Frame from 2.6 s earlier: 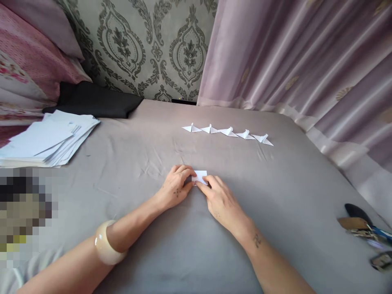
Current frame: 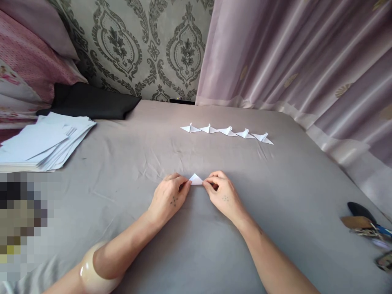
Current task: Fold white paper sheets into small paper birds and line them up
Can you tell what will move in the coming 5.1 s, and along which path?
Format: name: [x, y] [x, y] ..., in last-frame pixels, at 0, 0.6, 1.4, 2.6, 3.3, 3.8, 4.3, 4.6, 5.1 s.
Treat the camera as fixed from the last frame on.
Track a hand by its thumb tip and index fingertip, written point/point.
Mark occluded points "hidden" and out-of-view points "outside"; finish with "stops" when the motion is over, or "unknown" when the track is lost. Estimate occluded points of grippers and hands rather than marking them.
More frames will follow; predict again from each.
small white folding paper sheet: [195, 180] [195, 180] [194, 178] [193, 180] [194, 180] [200, 178] [200, 182] [203, 189] [197, 192]
left hand: [189, 181]/[188, 189] [188, 181]/[186, 187] [188, 181]/[186, 187] [184, 181]/[186, 177] [187, 185]/[186, 184] [189, 179]/[192, 181] [197, 179]/[193, 180] [199, 186]/[195, 178] [197, 183]/[197, 179]
right hand: [205, 182]/[203, 187] [203, 181]/[204, 187] [202, 178]/[204, 184] [196, 183]/[198, 180] [205, 182]/[202, 174] [210, 176]/[205, 176] [207, 181]/[205, 182] [210, 181]/[205, 182] [210, 181]/[203, 188]

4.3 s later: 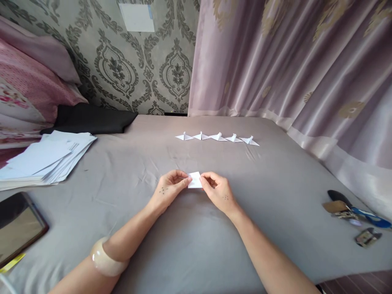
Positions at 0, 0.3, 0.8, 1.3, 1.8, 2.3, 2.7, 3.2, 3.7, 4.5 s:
small white folding paper sheet: [195, 180] [197, 185] [193, 189] [192, 193] [194, 190] [200, 184] [194, 180] [193, 183] [194, 183] [197, 184]
left hand: [192, 178]/[189, 180] [194, 183]/[190, 177] [192, 180]/[192, 178] [194, 183]/[195, 183] [193, 183]/[195, 181] [194, 189]/[194, 188] [187, 180]/[186, 177] [189, 188]/[190, 181] [190, 187]/[188, 181] [190, 183]/[194, 181]
right hand: [201, 179]/[199, 181] [203, 178]/[199, 180] [203, 177]/[198, 185] [197, 186]/[196, 189] [197, 189]/[195, 187] [201, 182]/[201, 183] [204, 180]/[206, 174] [206, 185]/[201, 181] [205, 187]/[201, 183] [203, 179]/[200, 181]

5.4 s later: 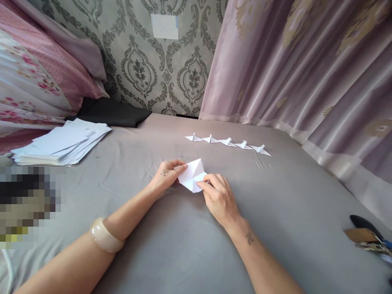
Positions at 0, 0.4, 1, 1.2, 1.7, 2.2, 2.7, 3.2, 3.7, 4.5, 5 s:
small white folding paper sheet: [193, 176] [196, 174] [198, 172] [196, 172] [197, 172] [199, 171] [200, 170] stops
left hand: [190, 165]/[188, 170] [188, 169]/[188, 162] [187, 177]/[189, 172] [185, 180]/[190, 175] [192, 184]/[195, 181] [197, 185]/[196, 188] [202, 180]/[198, 184] [202, 177]/[200, 181] stops
right hand: [208, 186]/[198, 187] [212, 180]/[204, 181] [209, 182]/[204, 179] [211, 182]/[204, 178] [216, 185]/[205, 176] [215, 188]/[205, 179] [212, 187]/[207, 185] [213, 184]/[210, 186] [213, 183]/[211, 187] [220, 185]/[220, 183] [214, 187]/[203, 183]

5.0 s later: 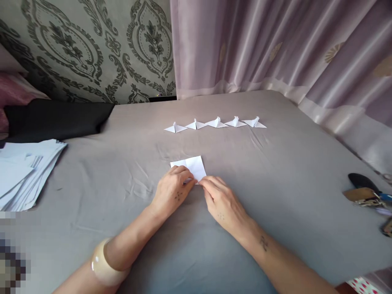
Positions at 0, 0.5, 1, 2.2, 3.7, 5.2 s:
small white folding paper sheet: [190, 167] [190, 170] [190, 169] [188, 173] [182, 173] [185, 175]
left hand: [193, 180]/[193, 182] [186, 175]/[185, 178] [185, 175]/[184, 179] [170, 197]/[176, 191] [171, 187]/[169, 184] [174, 197]/[186, 188]
right hand: [209, 189]/[197, 187] [205, 193]/[196, 186] [198, 194]/[192, 179] [192, 190]/[188, 196] [184, 182]/[188, 186] [197, 182]/[193, 184]

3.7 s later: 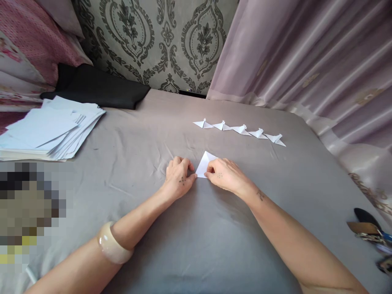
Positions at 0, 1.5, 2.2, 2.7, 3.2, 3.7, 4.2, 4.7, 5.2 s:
left hand: [193, 175]/[192, 172] [196, 184]/[207, 180] [196, 185]/[208, 177] [195, 185]/[208, 179] [193, 185]/[204, 184] [192, 183]/[199, 185] [187, 179]/[195, 184] [180, 172]/[189, 172] [179, 173]/[188, 174]
right hand: [208, 174]/[211, 178] [224, 176]/[218, 177] [223, 185]/[215, 176] [218, 190]/[208, 177] [212, 194]/[209, 177] [211, 193]/[206, 178] [207, 193]/[204, 177] [196, 191]/[196, 176] [203, 192]/[202, 177]

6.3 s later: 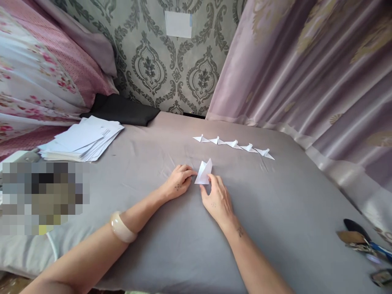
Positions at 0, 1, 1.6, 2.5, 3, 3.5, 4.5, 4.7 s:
left hand: [189, 177]/[198, 176] [200, 184]/[206, 183] [206, 190]/[202, 192] [204, 182]/[201, 187] [204, 183]/[202, 187] [205, 183]/[202, 188] [189, 183]/[197, 186] [194, 182]/[199, 187]
right hand: [205, 185]/[207, 176] [220, 187]/[210, 185] [219, 195]/[213, 202] [216, 190]/[213, 193] [216, 191]/[215, 195] [220, 191]/[211, 191] [215, 199]/[206, 195] [215, 199]/[207, 197]

